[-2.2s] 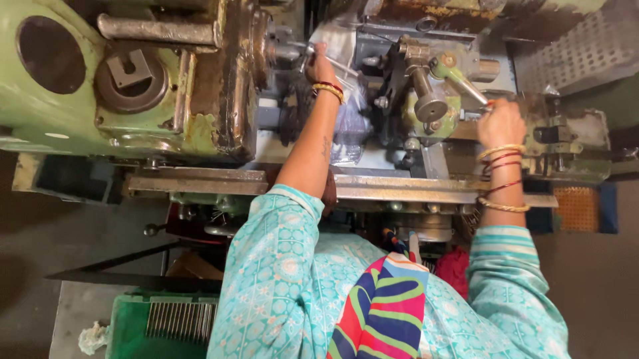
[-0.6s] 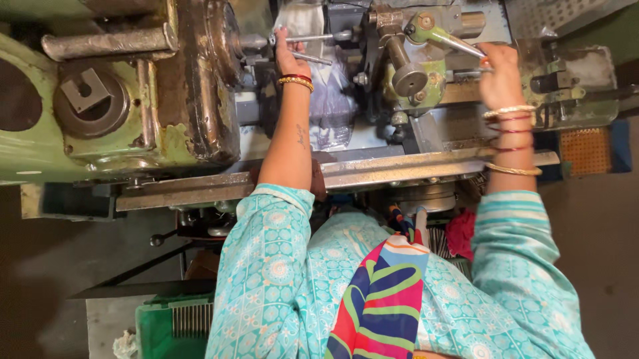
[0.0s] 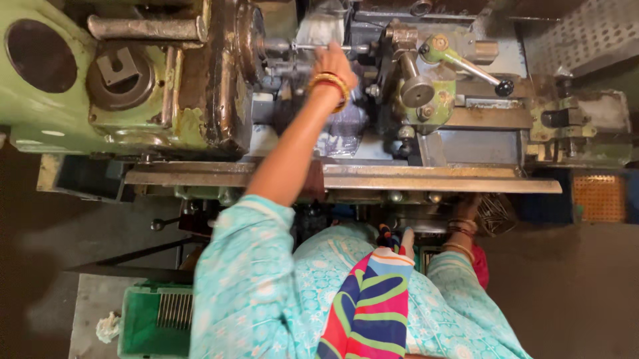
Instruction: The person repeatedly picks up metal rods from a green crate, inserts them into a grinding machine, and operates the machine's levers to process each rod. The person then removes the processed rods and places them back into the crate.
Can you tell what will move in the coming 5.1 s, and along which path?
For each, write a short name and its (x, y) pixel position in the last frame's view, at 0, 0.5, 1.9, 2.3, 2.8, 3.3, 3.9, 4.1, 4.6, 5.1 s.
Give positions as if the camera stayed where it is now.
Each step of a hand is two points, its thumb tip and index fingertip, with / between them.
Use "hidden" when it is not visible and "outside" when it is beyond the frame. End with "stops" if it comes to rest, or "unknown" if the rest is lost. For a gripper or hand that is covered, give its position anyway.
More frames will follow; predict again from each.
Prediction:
steel rod: (318, 69) (113, 250) hidden hidden hidden hidden hidden hidden hidden hidden
steel rod: hidden hidden hidden hidden hidden hidden (165, 277) (127, 270) (176, 259) (220, 268)
metal ring clamp with pin: (294, 68) (105, 249) (287, 191) (318, 180) (320, 170) (300, 188) (266, 198) (259, 208) (243, 216) (226, 234)
small metal hex key: (436, 171) (366, 218) hidden hidden hidden hidden hidden hidden hidden hidden
left hand: (348, 75)/(332, 51) (115, 232)/(111, 237) (259, 265)/(253, 260) (232, 273)/(240, 267) (251, 306)/(254, 298) (255, 332)/(254, 323) (157, 289)/(156, 280) (109, 276)/(116, 276) (164, 243)/(165, 245) (220, 249)/(221, 232)
right hand: (538, 197)/(537, 194) (363, 224)/(361, 217) (293, 196)/(296, 198) (325, 186)/(327, 188) (329, 176)/(329, 179) (309, 190)/(310, 195) (274, 199)/(277, 203) (267, 211)/(267, 215) (254, 219)/(254, 225) (244, 232)/(244, 238)

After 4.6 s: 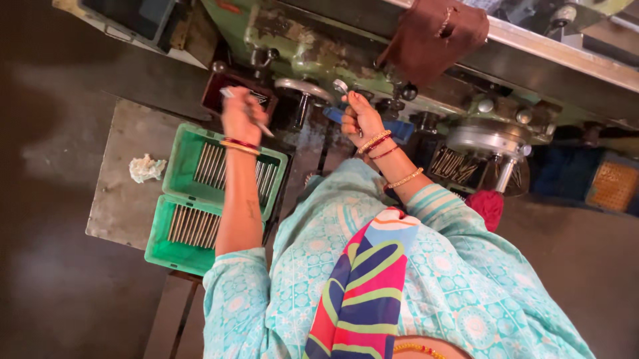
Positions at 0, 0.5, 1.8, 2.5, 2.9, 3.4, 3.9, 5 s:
steel rod: (250, 114) (318, 130) (478, 65) outside outside outside outside outside
metal ring clamp with pin: (340, 87) (328, 97) (524, 95) outside outside outside outside outside
left hand: (241, 89)/(241, 92) (329, 107)/(330, 89) (518, 89)/(504, 85) outside outside outside outside outside
right hand: (352, 93)/(349, 101) (341, 104)/(338, 110) (478, 102)/(472, 114) outside outside outside outside outside

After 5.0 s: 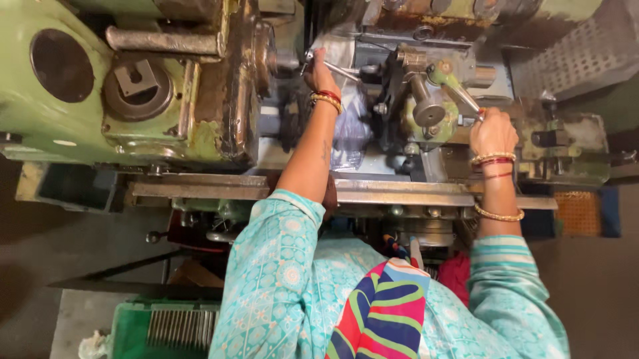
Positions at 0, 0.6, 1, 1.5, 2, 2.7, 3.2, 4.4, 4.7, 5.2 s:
steel rod: (335, 72) (331, 83) (328, 76) (329, 76) (348, 82) (194, 258) (211, 291) hidden hidden hidden
metal ring clamp with pin: hidden hidden hidden hidden hidden (206, 250) (226, 272) (314, 202) (310, 205) (316, 212)
tailstock lever with black knob: (463, 97) (468, 86) (465, 86) (481, 85) (474, 79) stops
left hand: (317, 43)/(317, 45) (311, 52)/(316, 53) (306, 52)/(314, 51) (307, 49)/(317, 50) (369, 86)/(352, 68) (201, 249)/(192, 256) (229, 276)/(218, 273) (195, 312)/(196, 310) (237, 332)/(239, 330) (174, 342)/(180, 335)
right hand: (484, 106)/(487, 108) (493, 100)/(494, 97) (482, 106)/(488, 107) (515, 106)/(516, 89) (533, 196)/(523, 196) (315, 245)/(314, 244) (248, 253)/(249, 260) (332, 204)/(333, 204) (328, 206)/(330, 208) (333, 211)/(334, 216)

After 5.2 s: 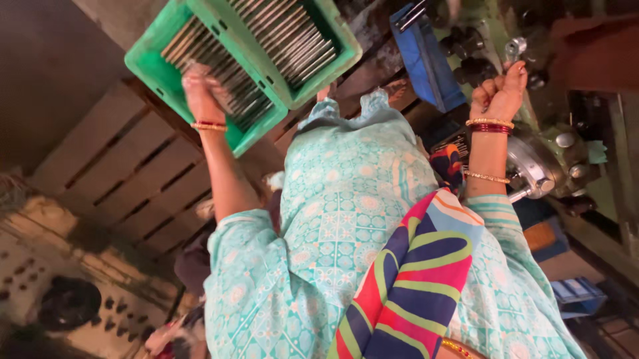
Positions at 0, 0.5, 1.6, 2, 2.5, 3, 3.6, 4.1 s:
steel rod: (208, 86) (292, 4) (419, 50) (514, 71) (637, 36) outside hidden hidden
metal ring clamp with pin: (515, 48) (443, 28) (435, 49) (483, 100) (631, 53) outside outside outside
left hand: (193, 72)/(200, 69) outside (453, 72)/(449, 59) (540, 104)/(525, 101) outside outside outside outside
right hand: (525, 62)/(509, 68) (455, 43)/(443, 51) (442, 47)/(435, 76) (462, 93)/(460, 118) outside/(638, 133) outside outside outside

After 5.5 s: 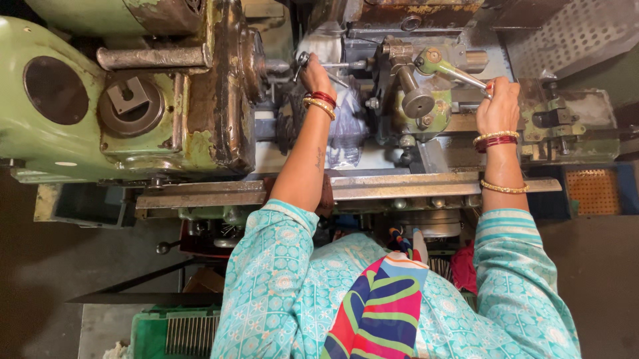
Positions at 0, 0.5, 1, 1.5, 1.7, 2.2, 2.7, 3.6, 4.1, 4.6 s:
steel rod: (326, 65) (326, 65) (330, 64) (330, 90) (328, 84) (326, 82) (319, 81) (234, 279) (233, 285) (249, 288)
metal ring clamp with pin: (296, 67) (296, 67) (300, 69) hidden hidden hidden (331, 83) (240, 263) (241, 280) (313, 189)
left hand: (312, 54)/(314, 57) (310, 51)/(309, 54) (316, 53)/(320, 57) (311, 62)/(316, 62) (311, 60)/(314, 61) (302, 54)/(312, 55) (345, 93)/(323, 68) (259, 252)/(247, 248) (264, 263)/(249, 257) (270, 266)/(263, 267)
right hand: (492, 96)/(492, 85) (493, 95)/(492, 84) (491, 92)/(494, 96) (503, 98)/(502, 92) (497, 95)/(496, 91) (561, 126)/(558, 98) (483, 196)/(480, 192) (267, 235)/(269, 240) (273, 249)/(274, 255) (342, 181)/(344, 180)

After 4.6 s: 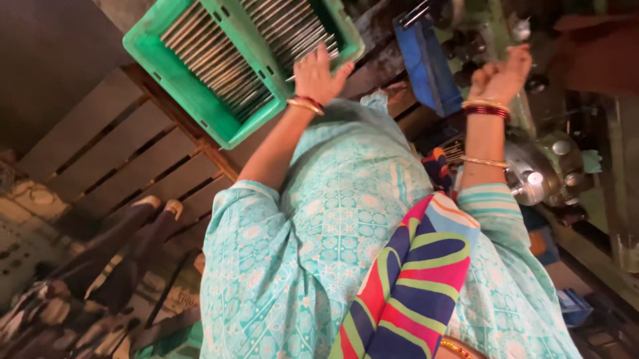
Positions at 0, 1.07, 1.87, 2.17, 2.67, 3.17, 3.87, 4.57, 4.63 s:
steel rod: hidden (215, 126) (380, 80) (402, 90) (402, 64) (447, 80) (503, 30) outside outside
metal ring clamp with pin: (520, 30) (481, 76) (434, 54) (435, 58) (424, 62) (432, 117) (510, 35) outside outside
left hand: (352, 65)/(333, 56) (212, 116)/(214, 106) (410, 61)/(424, 29) (435, 72)/(444, 48) (445, 84)/(447, 72) (469, 122)/(459, 114) (542, 24)/(511, 27) outside outside
right hand: (518, 52)/(513, 53) (486, 84)/(478, 92) (444, 68)/(431, 75) (442, 71)/(433, 78) (437, 62)/(425, 86) (425, 106)/(420, 123) outside outside outside

